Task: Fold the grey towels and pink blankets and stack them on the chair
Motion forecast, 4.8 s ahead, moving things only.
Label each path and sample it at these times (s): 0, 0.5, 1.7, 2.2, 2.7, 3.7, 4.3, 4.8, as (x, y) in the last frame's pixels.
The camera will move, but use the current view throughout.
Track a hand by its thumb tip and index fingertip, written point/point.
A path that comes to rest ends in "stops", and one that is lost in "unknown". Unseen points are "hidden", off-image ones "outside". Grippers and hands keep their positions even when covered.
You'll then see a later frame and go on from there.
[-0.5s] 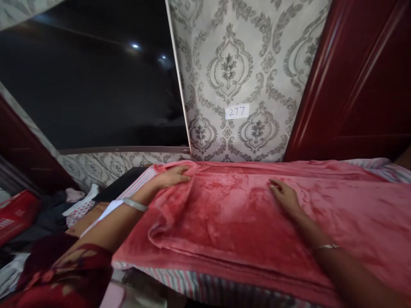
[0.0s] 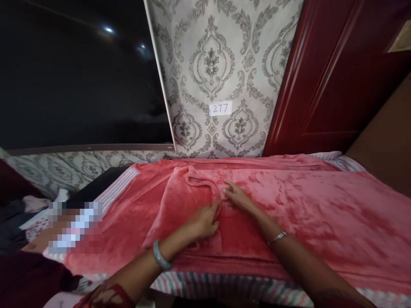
pink fleece blanket: (276, 214) (275, 214) (281, 214) (282, 214) (277, 210) (260, 204) (263, 208) (271, 210)
left hand: (216, 224)/(219, 203) (216, 258)/(222, 232) (211, 242)/(224, 232) (217, 240)/(228, 231) (191, 192)/(198, 189) (181, 165)/(179, 171) (181, 168)/(179, 172) (176, 180)/(174, 179)
right hand: (222, 190)/(222, 182) (209, 182)/(209, 183) (214, 175)/(214, 164) (217, 174)/(218, 164) (216, 175)/(218, 164) (214, 174)/(216, 164) (204, 181)/(211, 173) (206, 183)/(210, 174)

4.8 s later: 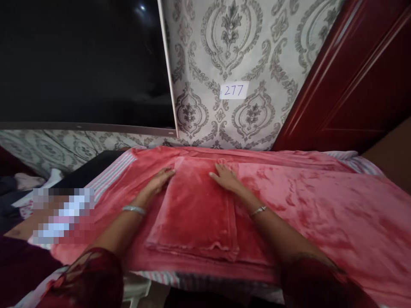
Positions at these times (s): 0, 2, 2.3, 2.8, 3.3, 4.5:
pink fleece blanket: (279, 210) (241, 209) (226, 208) (219, 213) (221, 216) (215, 210)
left hand: (177, 170)/(174, 168) (178, 211)/(185, 189) (134, 194)/(142, 176) (106, 204)/(104, 200) (165, 233)/(168, 220) (172, 217)/(175, 198)
right hand: (209, 175)/(214, 165) (209, 168)/(206, 163) (197, 149)/(197, 142) (179, 169)/(179, 159) (183, 174)/(181, 163) (170, 172)/(175, 163)

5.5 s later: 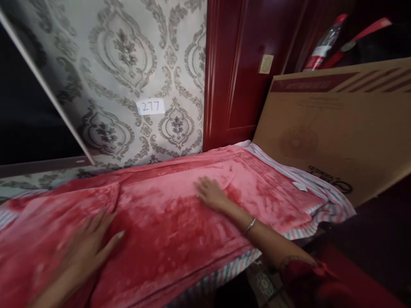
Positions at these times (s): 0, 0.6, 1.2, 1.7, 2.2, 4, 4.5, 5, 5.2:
pink fleece blanket: (151, 227) (169, 221) (175, 214) (173, 214) (180, 212) (177, 208) (173, 206) (176, 209) (172, 212)
left hand: (119, 231)/(118, 213) (153, 204)/(151, 194) (151, 208)/(149, 197) unknown
right hand: (196, 196)/(194, 184) (245, 177)/(247, 171) (224, 165)/(225, 161) (237, 159)/(237, 156) (237, 159)/(238, 161) (282, 198)/(293, 204) (286, 203)/(283, 191) (279, 195)/(279, 183) (247, 193)/(245, 179)

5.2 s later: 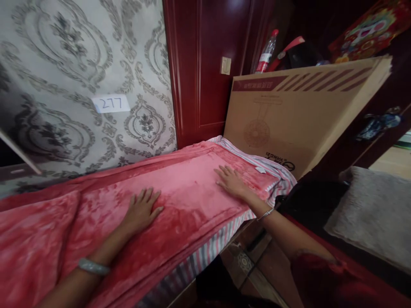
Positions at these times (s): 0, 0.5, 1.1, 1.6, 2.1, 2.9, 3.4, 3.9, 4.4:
pink fleece blanket: (145, 214) (141, 223) (144, 223) (143, 225) (106, 246) (91, 258) (87, 260) (85, 263) (79, 264)
left hand: (160, 207)/(158, 193) (161, 210)/(159, 195) (160, 211)/(159, 196) (158, 210)/(157, 194) (132, 193)/(141, 189) (139, 195)/(139, 190) (152, 171)/(153, 170) (138, 193)/(138, 181) (126, 188)/(128, 178)
right hand: (217, 183)/(215, 171) (215, 189)/(214, 180) (241, 181)/(243, 176) (244, 180)/(240, 174) (172, 205)/(159, 190) (161, 255)/(135, 238) (167, 250)/(147, 236) (154, 275)/(131, 266) (128, 281)/(103, 272)

